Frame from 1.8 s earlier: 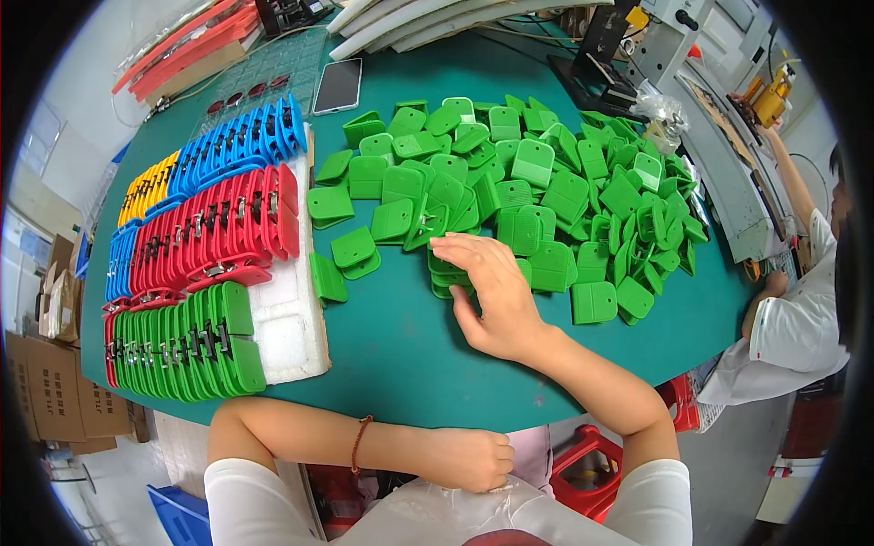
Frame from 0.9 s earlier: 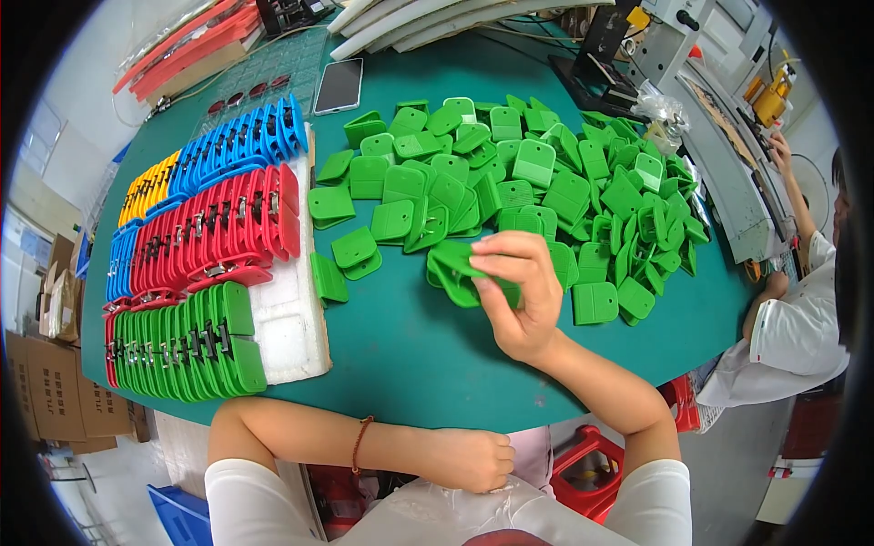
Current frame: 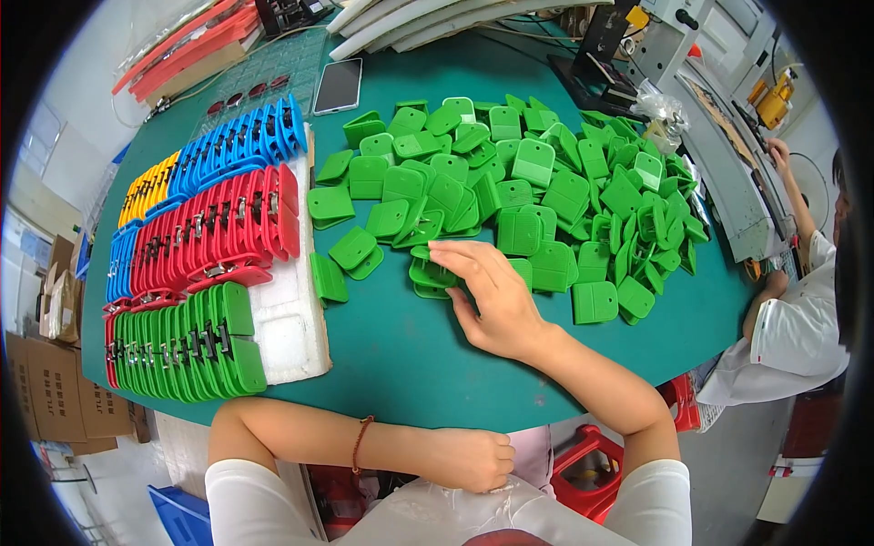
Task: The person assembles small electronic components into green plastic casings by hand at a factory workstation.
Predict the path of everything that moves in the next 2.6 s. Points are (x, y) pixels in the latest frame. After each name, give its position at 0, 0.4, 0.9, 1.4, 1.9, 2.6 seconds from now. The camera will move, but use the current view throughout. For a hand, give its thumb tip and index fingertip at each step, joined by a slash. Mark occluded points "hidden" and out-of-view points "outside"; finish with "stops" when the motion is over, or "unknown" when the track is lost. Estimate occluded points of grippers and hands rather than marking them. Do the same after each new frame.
right hand: (458, 290)/(440, 253) (452, 292)/(442, 255) (445, 291)/(451, 251) (444, 291)/(447, 251) (440, 284)/(443, 245) (439, 283)/(442, 247)

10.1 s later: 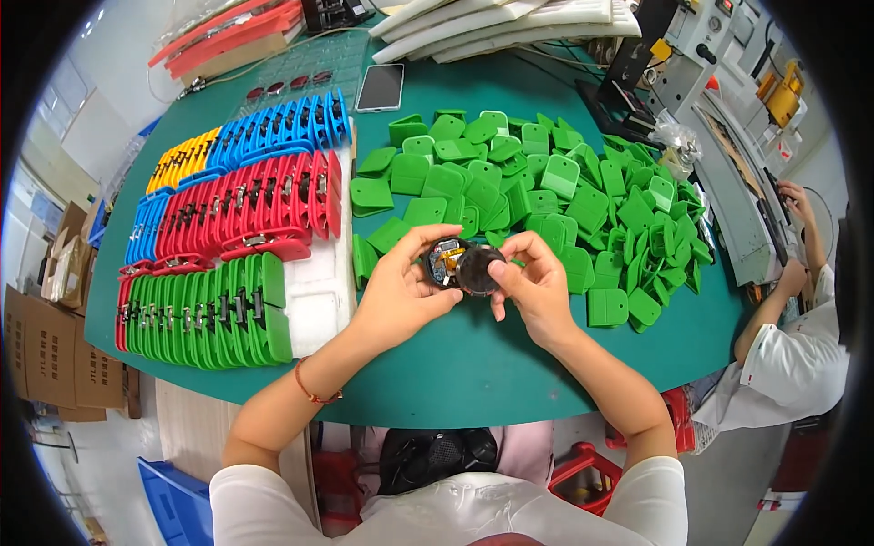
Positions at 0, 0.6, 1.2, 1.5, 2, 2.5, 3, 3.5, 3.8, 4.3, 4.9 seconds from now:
black round smartwatch case with cover: (460, 266) (466, 270) (469, 272) (471, 270) (476, 278) (477, 287) (480, 289) (476, 280) (477, 291) (478, 295) (479, 303)
left hand: (457, 299)/(456, 229) (455, 295)/(469, 236) (470, 291)/(474, 242) (469, 292)/(477, 253) (469, 299)/(474, 267) (469, 303)/(477, 271) (467, 305)/(481, 273) (465, 295)/(464, 261) (466, 312)/(471, 280) (463, 313)/(472, 286) (473, 328)/(466, 306)
right hand: (494, 265)/(503, 255) (491, 272)/(501, 257) (486, 278)/(502, 258) (484, 280)/(505, 256) (485, 295)/(493, 265) (481, 311)/(491, 280) (479, 320)/(491, 289) (482, 307)/(493, 275) (481, 315)/(489, 285) (480, 322)/(487, 294) (486, 320)/(489, 296)

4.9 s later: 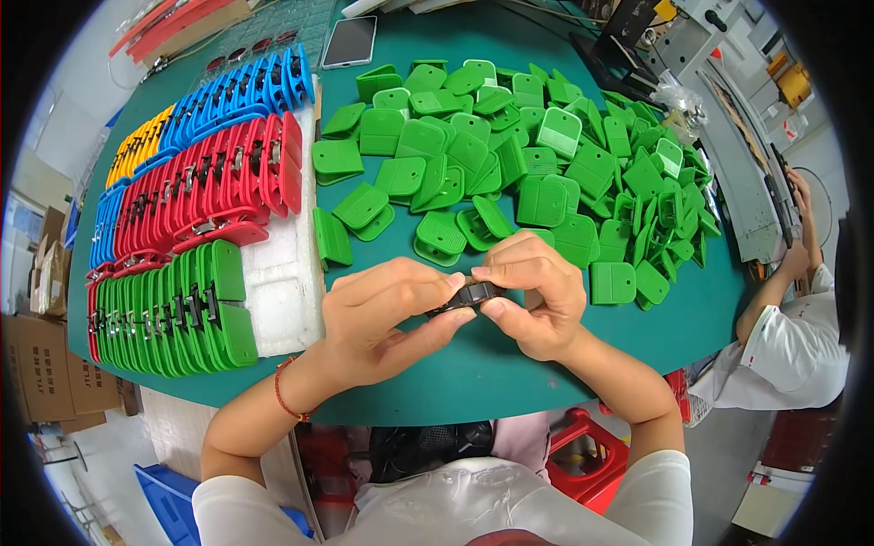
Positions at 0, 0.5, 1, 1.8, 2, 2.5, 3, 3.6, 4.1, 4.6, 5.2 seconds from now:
black round smartwatch case with cover: (468, 296) (471, 297) (472, 303) (471, 300) (468, 304) (464, 280) (463, 273) (457, 275) (443, 251) (404, 226) (406, 334)
green plastic spring clip: (483, 222) (483, 222) (483, 222) (483, 222) (483, 222) (483, 222) (483, 222) (483, 222) (489, 219) (490, 209) (463, 220)
left hand: (461, 315)/(452, 292) (460, 316)/(449, 296) (453, 317)/(454, 293) (456, 313)/(459, 285) (466, 320)/(469, 286) (460, 296)/(465, 243) (455, 292)/(447, 258) (450, 290)/(438, 270) (433, 269)/(420, 256) (401, 237)/(395, 210) (410, 237)/(409, 208)
right hand: (477, 305)/(480, 277) (479, 307)/(482, 278) (472, 318)/(482, 292) (473, 316)/(489, 293) (471, 317)/(490, 302) (480, 311)/(497, 224) (470, 295)/(482, 259) (474, 286)/(483, 252) (491, 248)/(489, 226) (510, 237)/(521, 195) (492, 244)/(500, 202)

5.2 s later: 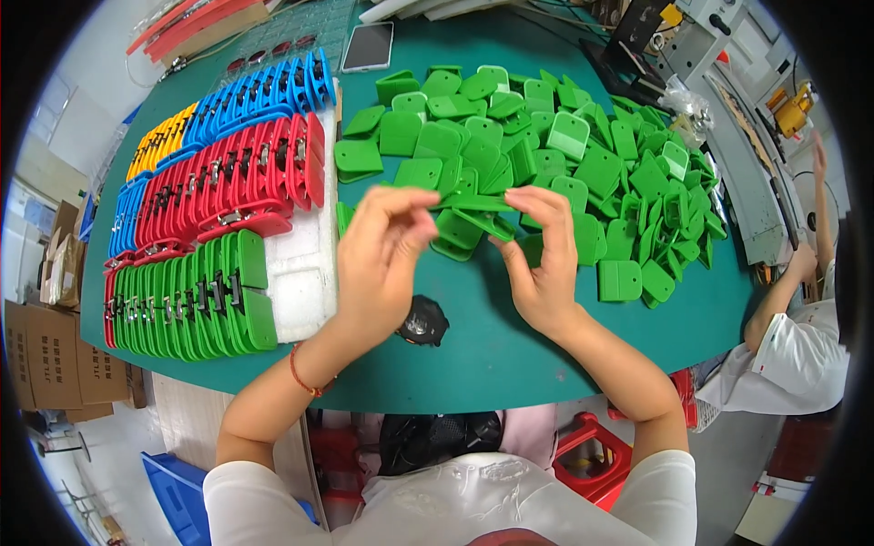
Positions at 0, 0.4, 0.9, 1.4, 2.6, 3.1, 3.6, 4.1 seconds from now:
black round smartwatch case with cover: (422, 321) (417, 336) (444, 301) (473, 238) (460, 253) (454, 252) (431, 225) (424, 220)
green plastic spring clip: (478, 214) (473, 222) (488, 219) (512, 214) (512, 214) (494, 217) (512, 200) (499, 229)
left hand: (427, 230)/(428, 202) (416, 346)/(425, 288) (422, 292)/(459, 261) (467, 256)/(466, 226) (465, 275)/(466, 231) (452, 266)/(450, 235) (428, 237)/(423, 207) (409, 235)/(410, 200)
right hand: (505, 239)/(512, 199) (496, 241)/(500, 200) (499, 238)/(498, 202) (484, 266)/(493, 222) (511, 264)/(535, 216) (505, 241)/(497, 201) (522, 232)/(540, 178) (511, 246)/(531, 212)

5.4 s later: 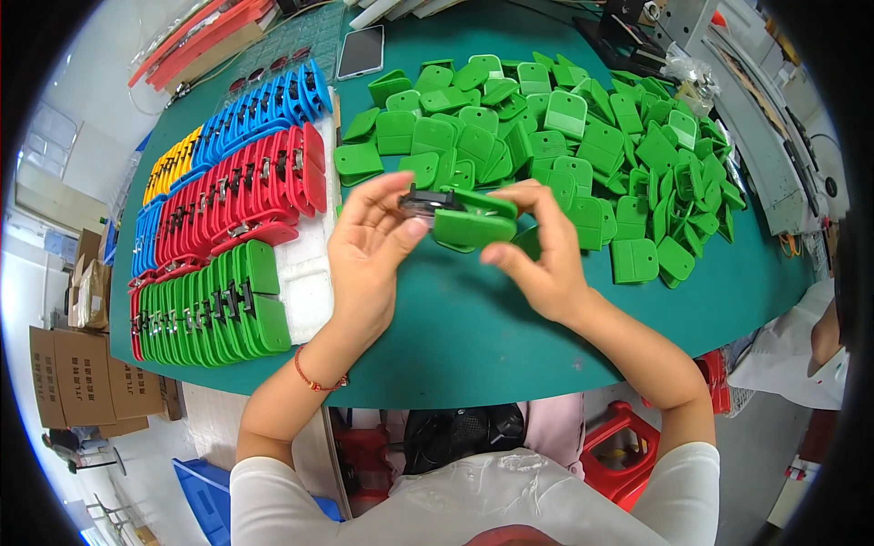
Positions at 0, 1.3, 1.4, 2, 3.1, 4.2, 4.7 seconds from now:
black round smartwatch case with cover: (430, 206) (454, 267) (451, 268) hidden hidden hidden hidden
green plastic spring clip: (475, 218) (457, 303) (454, 304) (291, 328) (298, 350) stops
green plastic spring clip: (456, 242) (479, 236) (476, 236) (279, 256) (288, 279) stops
left hand: (424, 224)/(403, 178) (482, 281)/(458, 214) (481, 280)/(457, 215) (295, 271)/(265, 223) (541, 447)/(604, 362) (499, 257)/(504, 289) (497, 228)/(510, 254)
right hand: (476, 254)/(497, 209) (496, 231)/(492, 198) (493, 231)/(491, 197) (508, 228)/(504, 168) (507, 233)/(434, 274) (551, 339)/(405, 315) (601, 280)/(406, 281)

